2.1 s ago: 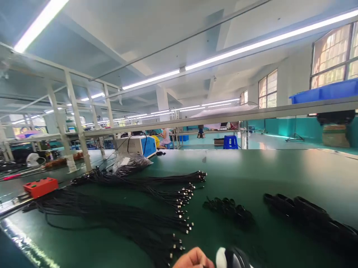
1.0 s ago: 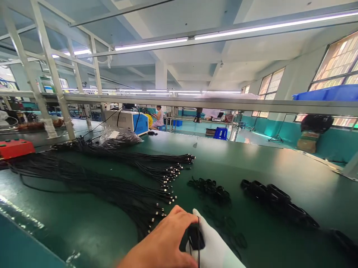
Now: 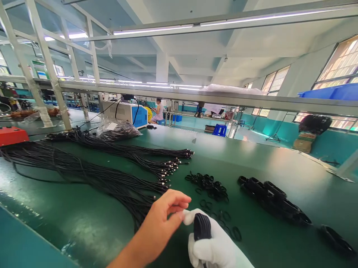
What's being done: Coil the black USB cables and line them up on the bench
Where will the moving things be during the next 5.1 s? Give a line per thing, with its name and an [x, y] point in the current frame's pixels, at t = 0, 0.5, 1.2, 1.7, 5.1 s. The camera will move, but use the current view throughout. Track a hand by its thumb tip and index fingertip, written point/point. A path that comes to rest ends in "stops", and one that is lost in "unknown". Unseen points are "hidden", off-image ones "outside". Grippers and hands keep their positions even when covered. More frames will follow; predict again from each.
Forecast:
black USB cable: [202, 228] [194, 240] [194, 229] [191, 239] hidden
left hand: [185, 216]/[193, 200] [181, 221]/[196, 221] [186, 220]/[196, 206] [188, 225]/[195, 220] [161, 193]/[168, 195]
right hand: [194, 251]/[184, 221] [199, 233]/[182, 235] [196, 207]/[181, 226] [189, 222]/[177, 229] unknown

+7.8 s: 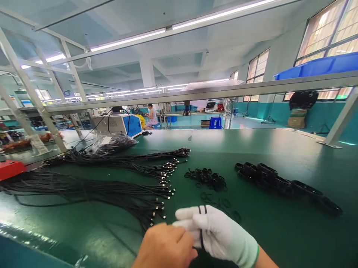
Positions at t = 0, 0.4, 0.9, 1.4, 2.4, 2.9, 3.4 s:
black USB cable: [202, 231] [201, 226] [202, 219] [199, 228] [194, 244] [203, 217] [194, 241]
left hand: [198, 246]/[185, 254] [182, 208]/[185, 217] [189, 239]/[188, 248] [185, 210]/[185, 218] [187, 227]/[187, 230] [183, 239]/[187, 245] [190, 235]/[182, 227]
right hand: [195, 221]/[191, 226] [203, 228]/[194, 225] [195, 209]/[191, 207] unknown

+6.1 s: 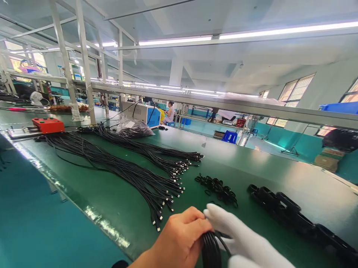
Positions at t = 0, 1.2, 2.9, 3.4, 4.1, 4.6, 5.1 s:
black USB cable: [210, 249] [201, 235] [203, 212] [204, 220] [199, 224] [190, 224] [211, 227]
left hand: [203, 232]/[220, 238] [194, 222]/[194, 216] [197, 205]/[187, 212] unknown
right hand: [230, 253]/[210, 214] [195, 232]/[185, 231] [190, 207]/[193, 202] [200, 241]/[189, 221] [190, 238]/[182, 209] [185, 239]/[182, 210] [211, 245]/[196, 215]

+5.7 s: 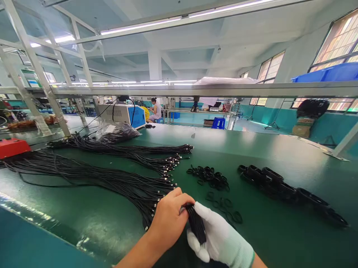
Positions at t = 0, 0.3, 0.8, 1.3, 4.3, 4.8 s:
left hand: [183, 210]/[197, 207] [185, 208]/[194, 207] [185, 207]/[193, 198] [195, 207]/[191, 204] [168, 197]/[170, 196] [128, 186]/[128, 188]
right hand: [196, 204]/[180, 216] [195, 213]/[181, 221] [194, 200]/[181, 210] [183, 219]/[180, 212] unknown

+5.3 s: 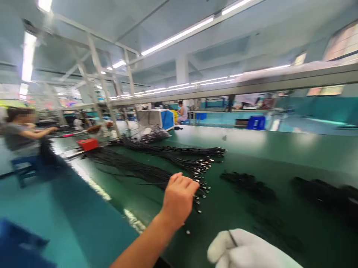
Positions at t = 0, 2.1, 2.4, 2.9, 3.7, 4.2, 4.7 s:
black USB cable: [232, 239] [249, 226] [238, 237] [242, 231] [233, 237] [240, 219] [228, 256]
left hand: [194, 190]/[202, 191] [212, 212]/[215, 224] [227, 235]/[218, 235] [209, 203]/[213, 214] [217, 210]/[217, 217] [212, 228]/[216, 236] [217, 236]/[214, 231]
right hand: [225, 249]/[215, 261] [253, 200]/[240, 196] [233, 221]/[218, 219] [254, 217]/[234, 210] [248, 239]/[232, 227] [241, 198]/[227, 190] [227, 249]/[215, 246]

